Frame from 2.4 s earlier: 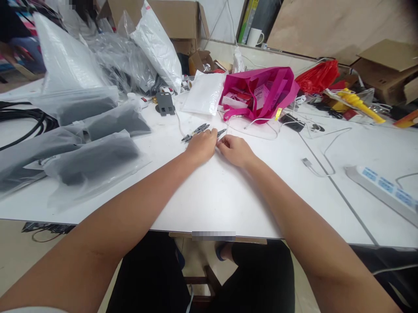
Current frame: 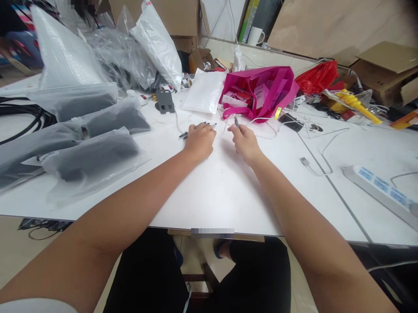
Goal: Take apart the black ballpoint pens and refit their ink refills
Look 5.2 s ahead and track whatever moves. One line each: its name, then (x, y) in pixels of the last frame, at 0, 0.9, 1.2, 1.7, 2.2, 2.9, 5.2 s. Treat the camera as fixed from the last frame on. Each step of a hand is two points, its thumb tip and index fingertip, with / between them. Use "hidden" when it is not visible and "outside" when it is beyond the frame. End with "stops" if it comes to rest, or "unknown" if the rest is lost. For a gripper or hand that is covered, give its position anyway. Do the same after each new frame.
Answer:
black ballpoint pen: (240, 130) (224, 135) (225, 140) (225, 141) (225, 141) (226, 136) (233, 129)
black ballpoint pen: (210, 127) (191, 142) stops
left hand: (205, 142)/(214, 141) (223, 124)/(230, 132) (222, 124)/(229, 129) (220, 125)/(226, 136) (222, 124)/(227, 134) (239, 214)/(248, 208) (221, 127)/(220, 131)

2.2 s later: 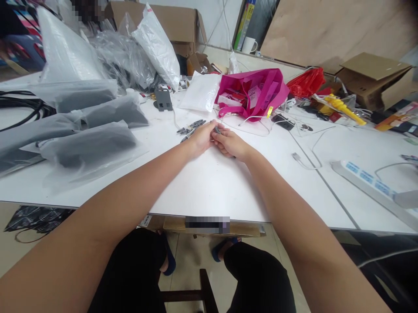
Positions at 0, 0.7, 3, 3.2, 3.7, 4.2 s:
black ballpoint pen: (221, 136) (221, 130) (228, 124) (225, 125) (218, 129) (217, 129)
left hand: (217, 119)/(222, 129) (232, 196)/(240, 191) (216, 122)/(216, 126) (217, 115)/(221, 122) (214, 113)/(221, 121) (215, 111)/(218, 122)
right hand: (212, 133)/(220, 140) (214, 133)/(222, 140) (227, 122)/(228, 128) (224, 122)/(224, 128) (214, 128)/(220, 138) (213, 130)/(211, 136)

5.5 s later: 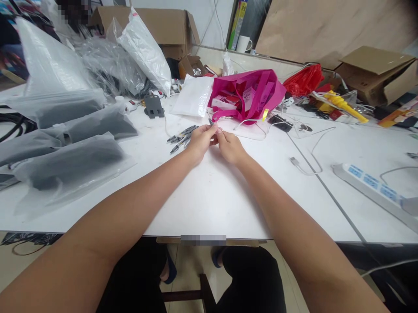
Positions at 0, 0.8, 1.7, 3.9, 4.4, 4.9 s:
right hand: (217, 129)/(210, 140) (218, 128)/(213, 139) (216, 130)/(218, 140) stops

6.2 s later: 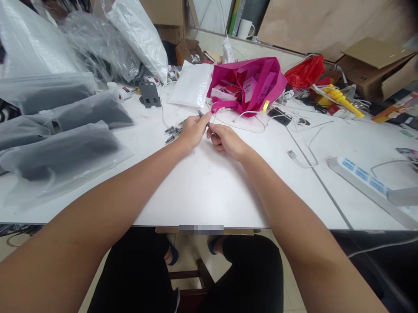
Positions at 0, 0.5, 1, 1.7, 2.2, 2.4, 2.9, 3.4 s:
black ballpoint pen: (208, 123) (207, 123) (208, 123) (209, 122) (211, 122) (210, 123) (214, 117) (219, 115)
right hand: (208, 123)/(211, 136) (208, 115)/(212, 136) (210, 116)/(213, 137) (211, 114)/(215, 137) (212, 116)/(213, 135) (212, 115)/(213, 135) (215, 109)/(216, 131) (220, 105)/(219, 128)

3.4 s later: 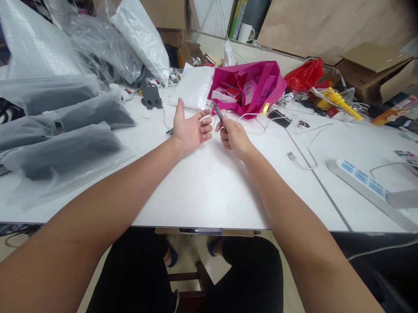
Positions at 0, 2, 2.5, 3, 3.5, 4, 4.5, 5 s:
black ballpoint pen: (220, 116) (210, 129) (211, 131) (212, 129) (208, 123) (209, 117) (207, 116) (201, 112)
left hand: (177, 94)/(208, 112) (214, 119)/(204, 131) (214, 119)/(205, 131) (214, 117)/(204, 131) (216, 118)/(209, 131) (215, 112)/(207, 130) (215, 112)/(208, 124) (207, 103)/(201, 116)

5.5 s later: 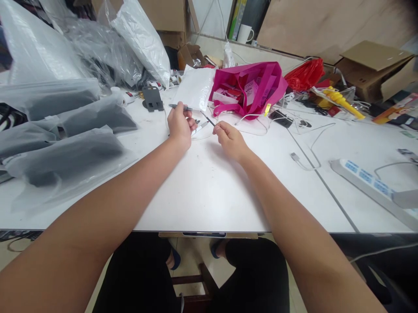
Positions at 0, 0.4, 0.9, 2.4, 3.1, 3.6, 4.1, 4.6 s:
black ballpoint pen: (181, 107) (198, 116) (200, 118) (184, 110) (209, 124) (211, 127) stops
thin ink refill: (209, 120) (213, 117) (211, 125) (200, 116) (219, 142) (227, 131) (231, 135) (227, 137)
left hand: (185, 95)/(187, 111) (202, 107)/(203, 117) (210, 106)/(211, 119) (193, 99)/(197, 112) (218, 122)/(213, 135) (220, 128)/(220, 137) (219, 132)/(221, 137) (218, 134)/(222, 136)

